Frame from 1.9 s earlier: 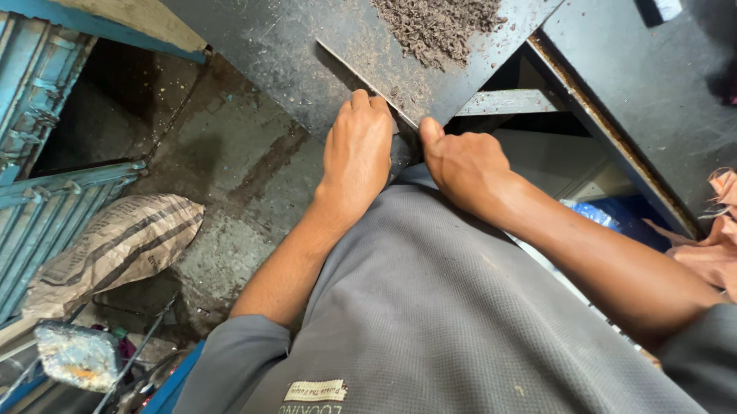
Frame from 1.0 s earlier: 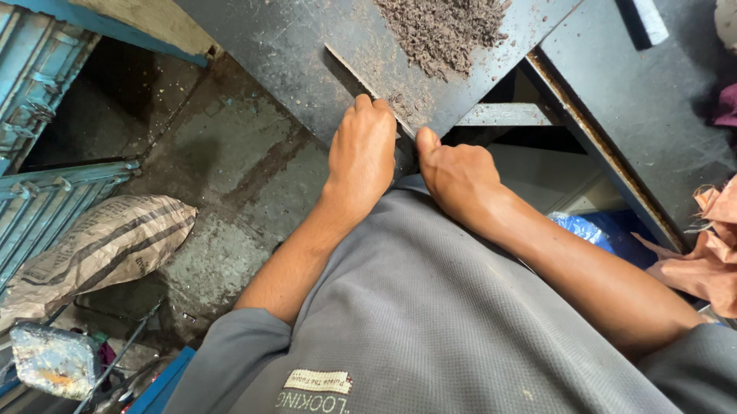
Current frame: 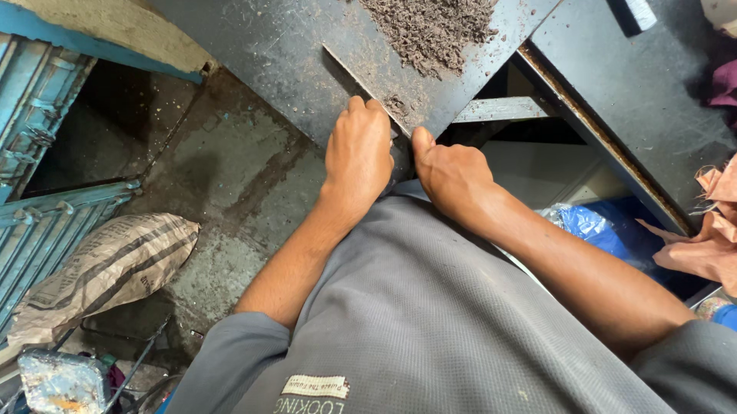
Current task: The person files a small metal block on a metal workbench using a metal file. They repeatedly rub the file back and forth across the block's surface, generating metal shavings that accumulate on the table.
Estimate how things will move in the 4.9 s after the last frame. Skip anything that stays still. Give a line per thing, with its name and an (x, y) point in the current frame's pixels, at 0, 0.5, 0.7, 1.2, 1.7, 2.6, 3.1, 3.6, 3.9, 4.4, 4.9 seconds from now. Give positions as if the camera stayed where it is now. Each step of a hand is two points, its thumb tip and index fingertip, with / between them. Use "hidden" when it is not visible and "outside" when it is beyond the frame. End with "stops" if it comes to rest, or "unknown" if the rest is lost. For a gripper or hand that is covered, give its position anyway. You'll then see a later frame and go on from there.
long serrated metal blade: (373, 98) (372, 98) (372, 103) (373, 100) (374, 98) (373, 94) (368, 91) (375, 94) (378, 94) (383, 113) (391, 116)
right hand: (428, 156)/(431, 149) (428, 163)/(432, 152) (429, 166)/(432, 156) (429, 167)/(433, 158) (428, 163)/(433, 157) (424, 160)/(431, 152) (424, 158)/(428, 147) (431, 164)/(431, 146) (435, 164)/(436, 149) (436, 178)/(439, 170) (443, 184)/(443, 172)

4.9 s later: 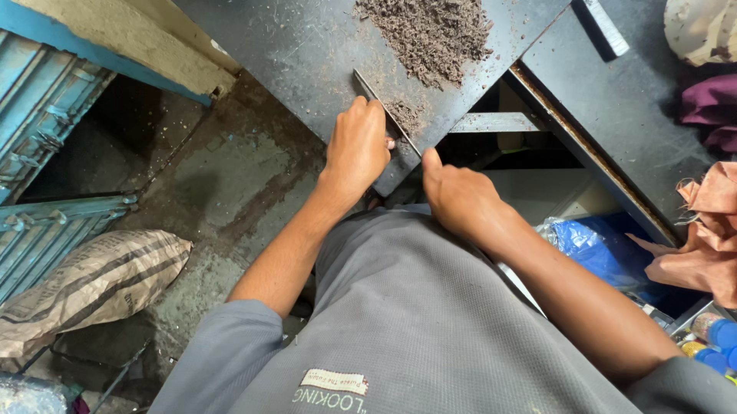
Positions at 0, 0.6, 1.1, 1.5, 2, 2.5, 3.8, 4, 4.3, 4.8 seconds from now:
long serrated metal blade: (391, 120) (380, 106) (379, 107) (381, 104) (380, 103) (395, 59) (395, 80) (387, 85) (379, 145) (409, 56)
small brown block: hidden hidden hidden hidden hidden (379, 125) (325, 103) (329, 99) (303, 115) (295, 115)
left hand: (387, 138)/(376, 124) (385, 135)/(375, 118) (381, 136)/(375, 119) (378, 137)/(374, 119) (379, 136)/(373, 119) (385, 137)/(374, 110) (338, 102)/(321, 102) (334, 115)/(311, 96) (312, 130)/(283, 111) (302, 129)/(277, 114)
right hand: (439, 183)/(439, 172) (429, 164)/(428, 154) (428, 169)/(428, 159) (427, 166)/(426, 156) (428, 164)/(427, 154) (423, 138)/(441, 118) (429, 126)/(451, 101) (426, 148)/(437, 113) (441, 170)/(438, 158) (455, 89)/(459, 83)

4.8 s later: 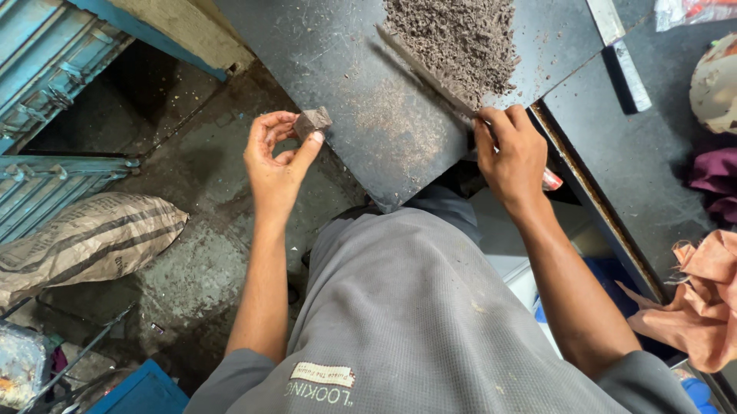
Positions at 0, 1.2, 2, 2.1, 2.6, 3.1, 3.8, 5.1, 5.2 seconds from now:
long serrated metal blade: (435, 80) (399, 113) (382, 100) (380, 98) (371, 95) (372, 93) (367, 86) stops
small brown block: (312, 122) (372, 120) (383, 120) (382, 120) hidden hidden hidden hidden hidden
left hand: (317, 137)/(294, 118) (371, 134)/(374, 107) (360, 136)/(364, 120) (362, 133)/(366, 120) (370, 130)/(370, 124) (370, 131)/(372, 124) (370, 134)/(372, 124) (376, 132)/(374, 118) (374, 136)/(374, 118)
right hand: (476, 121)/(480, 116) (431, 167)/(448, 156) (425, 169)/(428, 152) (424, 163)/(426, 153) (413, 158)/(414, 148) (417, 166)/(418, 145) (408, 158)/(409, 145) (394, 155)/(404, 143) (401, 153)/(406, 138)

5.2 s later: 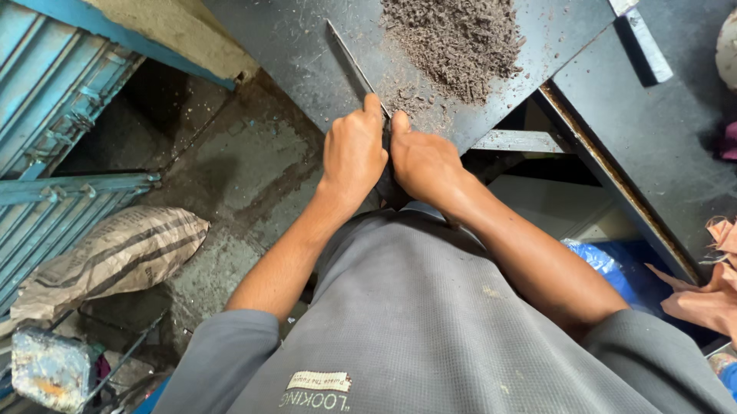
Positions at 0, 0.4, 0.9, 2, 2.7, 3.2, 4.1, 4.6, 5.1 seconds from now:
long serrated metal blade: (362, 75) (372, 86) (372, 91) (370, 94) (395, 108) (408, 117) (410, 115) (422, 90) (411, 112)
small brown block: hidden hidden hidden (370, 125) (368, 110) (368, 104) stops
left hand: (372, 131)/(370, 113) (369, 134)/(370, 113) (372, 135)/(368, 115) (377, 134)/(365, 117) (374, 113)/(359, 107) stops
right hand: (400, 147)/(405, 131) (418, 169)/(418, 147) (421, 171)/(421, 149) (419, 166)/(419, 145) (446, 178)/(447, 153) (457, 183)/(465, 172) (454, 178)/(465, 160) (451, 157)/(476, 139) (448, 177)/(462, 164)

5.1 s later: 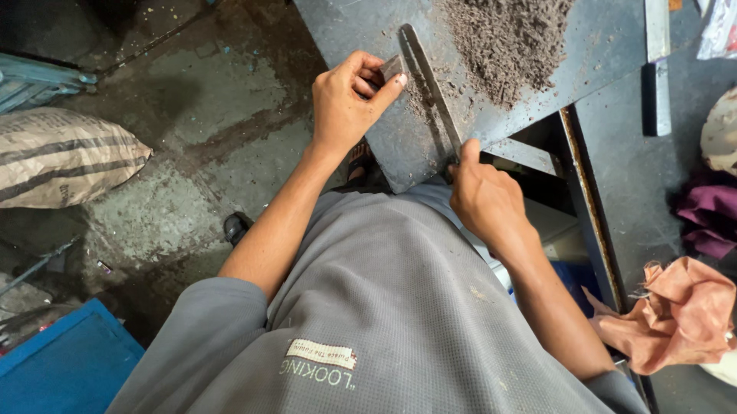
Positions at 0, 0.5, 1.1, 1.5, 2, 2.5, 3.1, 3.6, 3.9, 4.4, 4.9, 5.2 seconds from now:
long serrated metal blade: (434, 94) (426, 96) (428, 94) (430, 91) (427, 91) (427, 89) (424, 90) (426, 97) (418, 75) (460, 84) (444, 111) (441, 110)
small brown block: (391, 69) (392, 70) (391, 69) (395, 68) (394, 70) (393, 67) (391, 67) (376, 66) (342, 82) (342, 79) (408, 113) (421, 117)
left hand: (400, 79)/(385, 69) (401, 78)/(382, 69) (399, 76)/(383, 70) (402, 76)/(384, 68) (401, 77)/(385, 70) (401, 76)/(384, 69) (398, 77)/(382, 70) (382, 74)/(372, 71) (336, 81)/(333, 81) (344, 84)/(333, 73) (399, 136)/(398, 96) (415, 131)/(425, 103)
right hand: (453, 171)/(470, 161) (458, 184)/(461, 168) (460, 189)/(466, 168) (462, 184)/(467, 164) (450, 186)/(466, 162) (450, 182)/(465, 159) (450, 183)/(463, 159) (448, 183)/(468, 161) (452, 161)/(466, 135) (488, 151)/(489, 143) (467, 181)/(489, 164) (469, 187)/(486, 176)

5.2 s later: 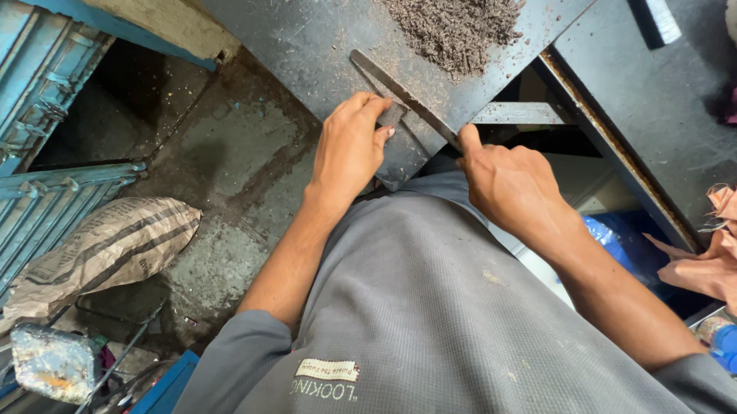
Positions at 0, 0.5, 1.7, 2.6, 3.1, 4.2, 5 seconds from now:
long serrated metal blade: (409, 100) (403, 97) (389, 83) (387, 89) stops
right hand: (461, 166)/(476, 149) (469, 163)/(471, 155) (437, 147)/(442, 144) (440, 152)/(443, 143) (448, 165)/(450, 152) (440, 157)/(447, 151) (440, 151)/(444, 144)

